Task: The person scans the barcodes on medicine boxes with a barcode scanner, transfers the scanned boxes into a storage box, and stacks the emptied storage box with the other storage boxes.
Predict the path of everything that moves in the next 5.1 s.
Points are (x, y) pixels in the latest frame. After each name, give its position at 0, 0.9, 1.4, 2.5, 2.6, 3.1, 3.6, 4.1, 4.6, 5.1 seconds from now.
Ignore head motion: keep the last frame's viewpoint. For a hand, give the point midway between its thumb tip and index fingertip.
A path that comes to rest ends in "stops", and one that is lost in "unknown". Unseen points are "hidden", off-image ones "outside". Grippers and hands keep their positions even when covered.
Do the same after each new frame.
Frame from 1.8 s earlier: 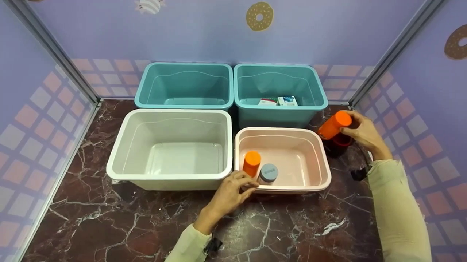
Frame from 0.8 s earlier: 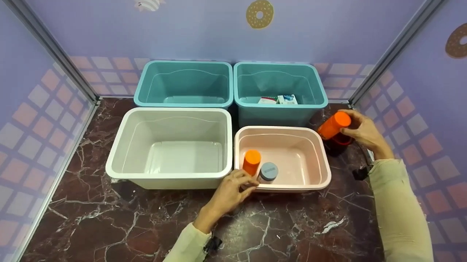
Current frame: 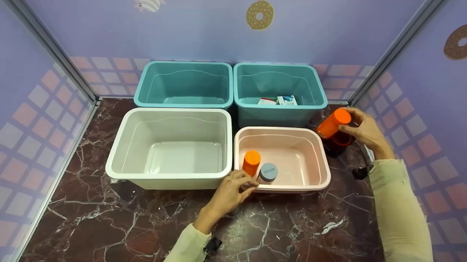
orange medicine bottle: (333, 123) (326, 115) (314, 111) (280, 107) (277, 106) (266, 101) (254, 94) (245, 88) (236, 86) (228, 86)
right hand: (336, 116) (329, 106) (316, 102) (281, 98) (278, 97) (267, 92) (255, 85) (245, 80) (236, 78) (228, 79)

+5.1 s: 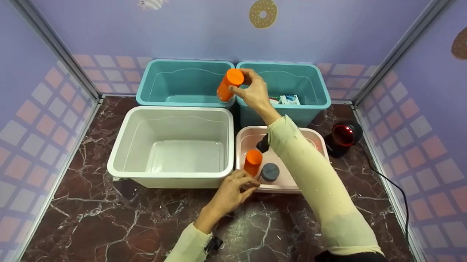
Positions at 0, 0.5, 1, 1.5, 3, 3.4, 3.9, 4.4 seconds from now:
orange medicine bottle: (230, 85) (225, 88) (224, 90) (223, 92) (217, 96) stops
right hand: (230, 78) (225, 81) (223, 85) (223, 88) (236, 98) (245, 107) (254, 116) (260, 127)

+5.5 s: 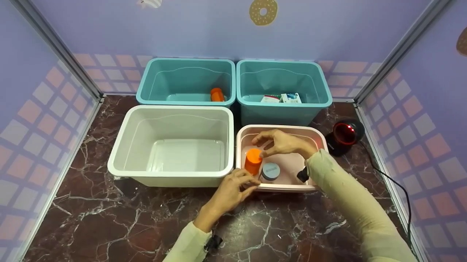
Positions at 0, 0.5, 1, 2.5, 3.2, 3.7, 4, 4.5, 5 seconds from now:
orange medicine bottle: (252, 162) (253, 161) (253, 161) (263, 143) (282, 131) (298, 124) (311, 119) (329, 117) (343, 120)
right hand: (255, 148) (251, 154) (252, 154) (263, 137) (283, 123) (299, 114) (312, 109) (331, 107) (346, 111)

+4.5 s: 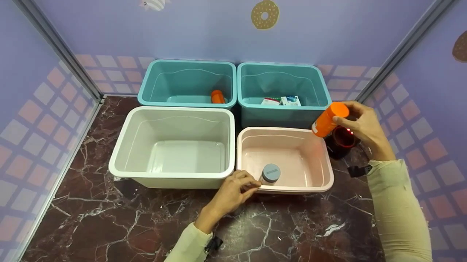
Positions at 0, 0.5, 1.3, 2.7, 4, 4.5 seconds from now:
orange medicine bottle: (329, 120) (343, 123) (343, 131) (342, 135) (341, 125) (329, 120)
right hand: (331, 110) (346, 114) (345, 121) (344, 124) (343, 114) (330, 108)

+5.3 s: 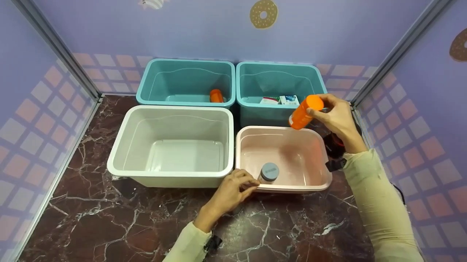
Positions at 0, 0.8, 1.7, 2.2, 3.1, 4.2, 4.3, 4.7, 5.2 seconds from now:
orange medicine bottle: (306, 112) (283, 101) (255, 88) (243, 85) (224, 87) (222, 98) stops
right hand: (306, 102) (283, 91) (255, 79) (243, 76) (224, 79) (220, 87) (220, 86) (224, 88) (230, 91)

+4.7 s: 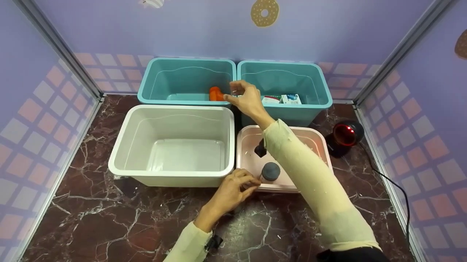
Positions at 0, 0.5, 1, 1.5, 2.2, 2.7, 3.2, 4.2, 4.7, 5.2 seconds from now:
right hand: (224, 88) (231, 90) (238, 97) (243, 100) (254, 120) (260, 137) (265, 149) (272, 165) (270, 169) (268, 165)

